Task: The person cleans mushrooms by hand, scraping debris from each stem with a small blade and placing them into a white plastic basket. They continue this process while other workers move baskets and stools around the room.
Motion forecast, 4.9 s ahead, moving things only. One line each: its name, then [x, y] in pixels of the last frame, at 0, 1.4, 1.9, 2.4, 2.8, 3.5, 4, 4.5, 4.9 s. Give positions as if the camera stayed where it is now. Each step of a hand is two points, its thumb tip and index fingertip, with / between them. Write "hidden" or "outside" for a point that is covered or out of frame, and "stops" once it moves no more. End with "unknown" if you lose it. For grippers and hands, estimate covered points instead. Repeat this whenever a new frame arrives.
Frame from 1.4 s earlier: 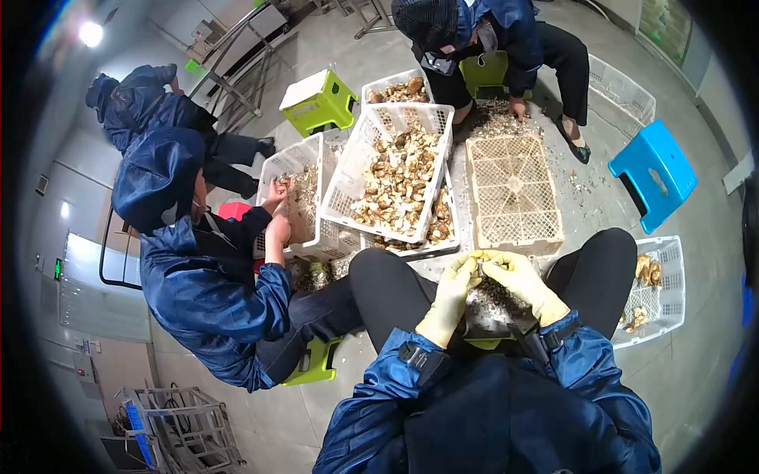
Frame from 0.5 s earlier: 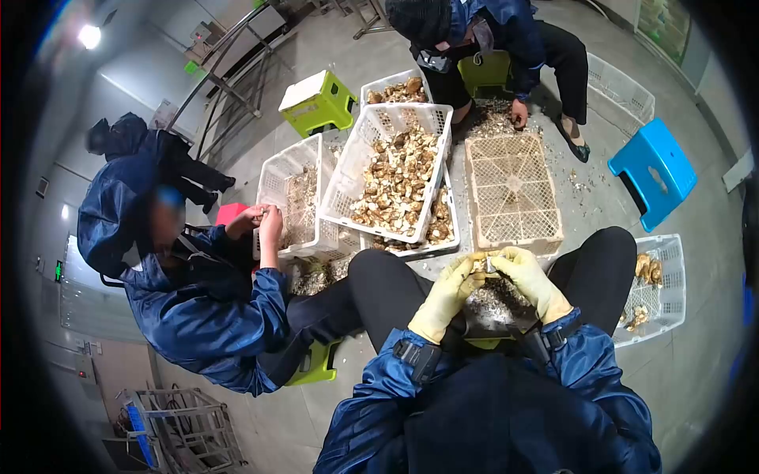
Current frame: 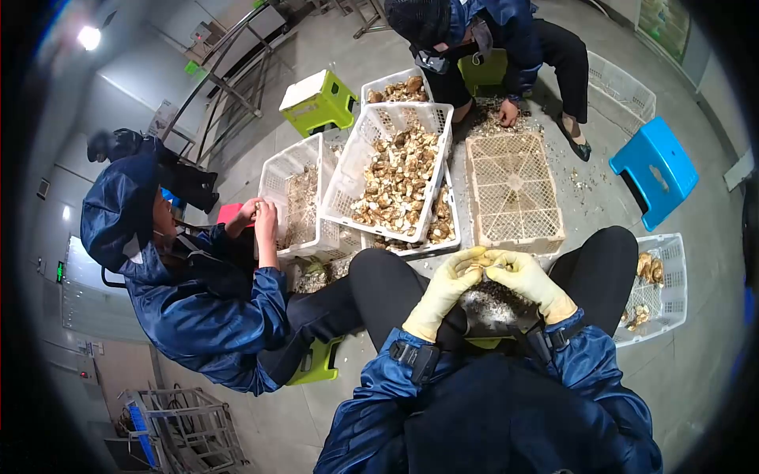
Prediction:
brown and white mushroom: [473, 269] [475, 275] [480, 268] [486, 277] [478, 271] [475, 275] stops
left hand: [481, 271]/[482, 250] [480, 286]/[487, 253] [482, 276]/[481, 248] [490, 284]/[493, 255] [479, 281]/[480, 250] [472, 281]/[481, 254] [478, 286]/[485, 257] stops
right hand: [489, 271]/[485, 265] [495, 264]/[493, 259] [493, 275]/[486, 259] [500, 271]/[496, 261] [496, 267]/[490, 255] [493, 275]/[489, 273] [492, 285]/[494, 286] [491, 287]/[493, 286] [492, 274]/[489, 269]

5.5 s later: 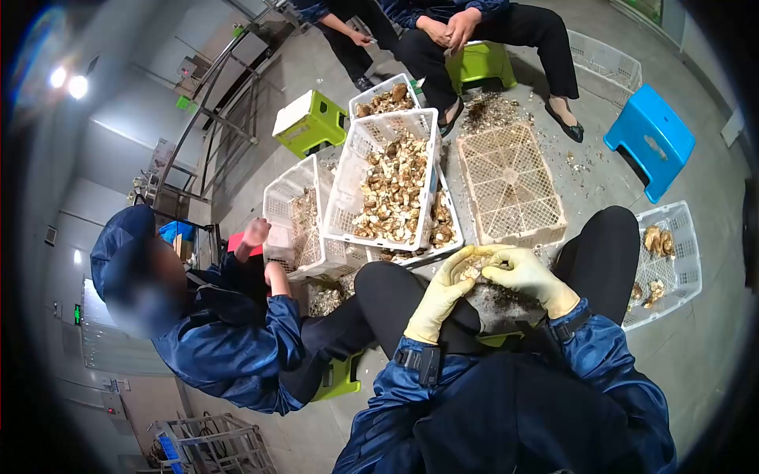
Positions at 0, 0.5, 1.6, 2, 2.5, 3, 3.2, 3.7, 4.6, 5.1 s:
small metal blade: [485, 264] [482, 264] [480, 264] [484, 262] [478, 256] [488, 247] [479, 254] [491, 243] [488, 257] [484, 260]
brown and white mushroom: [471, 271] [471, 270] [471, 272] [476, 269] [467, 272] [472, 275] [469, 275] [439, 252] [476, 256] [472, 260]
left hand: [475, 277]/[472, 247] [479, 277]/[474, 245] [478, 282]/[479, 247] [478, 277]/[479, 250] [467, 269]/[475, 246] [465, 269]/[473, 247] [464, 269]/[473, 246] [428, 250]/[435, 243] [477, 260]/[476, 242] [480, 264]/[476, 244]
right hand: [488, 274]/[487, 272] [486, 275]/[485, 275] [486, 267]/[480, 262] [488, 264]/[486, 258] [491, 261]/[490, 257] [497, 255]/[500, 255] [490, 263]/[491, 259] [494, 251]/[494, 247] [490, 262]/[490, 258] [487, 260]/[488, 260]

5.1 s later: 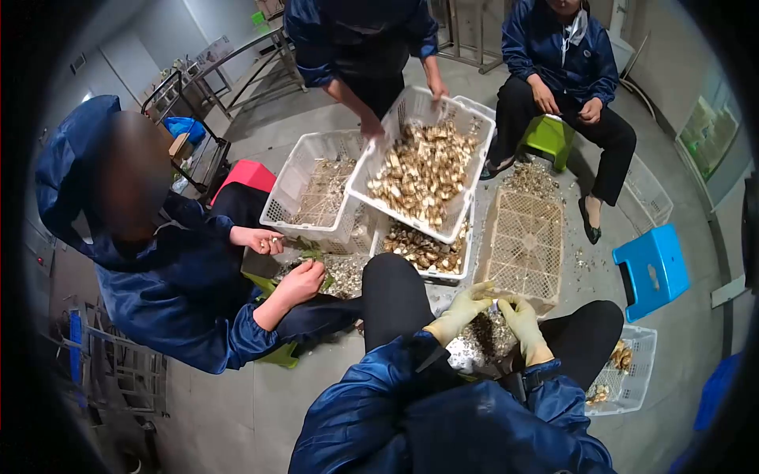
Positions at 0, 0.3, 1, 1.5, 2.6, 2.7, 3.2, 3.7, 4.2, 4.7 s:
small metal blade: [496, 301] [493, 306] [495, 305] [496, 302] [499, 295] [498, 296] [507, 287] [500, 292] [574, 276] [580, 279]
brown and white mushroom: [486, 296] [484, 300] [487, 310] [490, 309] [493, 309] [493, 310] [492, 298] [485, 302] hidden hidden
left hand: [493, 302]/[495, 285] [493, 303]/[495, 288] [489, 299]/[495, 290] [490, 298]/[496, 289] [490, 296]/[499, 297] [491, 297]/[499, 299] [478, 284]/[489, 284] [472, 282]/[490, 285] [441, 274]/[439, 268] [469, 280]/[471, 273]
right hand: [500, 302]/[499, 303] [495, 307]/[495, 314] [499, 301]/[496, 308] [501, 298]/[498, 305] [504, 295]/[499, 297] [504, 295]/[499, 297] [511, 292]/[507, 293] [504, 297]/[502, 297] [577, 283]/[572, 280] [584, 286]/[579, 284]

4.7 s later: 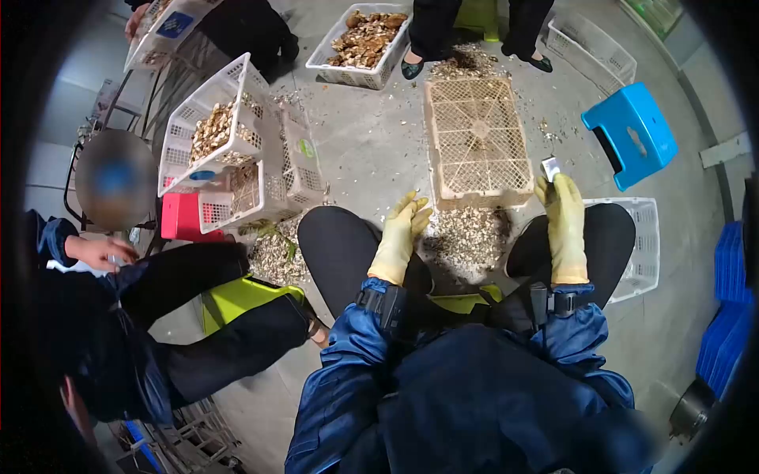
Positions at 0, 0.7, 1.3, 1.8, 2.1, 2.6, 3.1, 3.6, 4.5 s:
small metal blade: [551, 168] hidden hidden hidden hidden hidden [460, 202] [470, 224] [468, 227]
brown and white mushroom: hidden hidden hidden hidden hidden [449, 180] [443, 196] [452, 219] [461, 230]
left hand: [414, 204]/[415, 194] [445, 201]/[447, 193] [452, 197]/[454, 191] [460, 201]/[462, 194] [458, 209]/[460, 202] [445, 188]/[439, 165] [428, 196]/[429, 169] [423, 208]/[438, 193] [455, 230]/[460, 209]
right hand: [559, 176]/[552, 174] [496, 212]/[500, 216] [471, 218]/[480, 220] [471, 218]/[473, 219] [472, 214]/[473, 212] [460, 178]/[452, 182] [473, 197]/[459, 192] [483, 219]/[473, 213] [477, 226]/[468, 221]

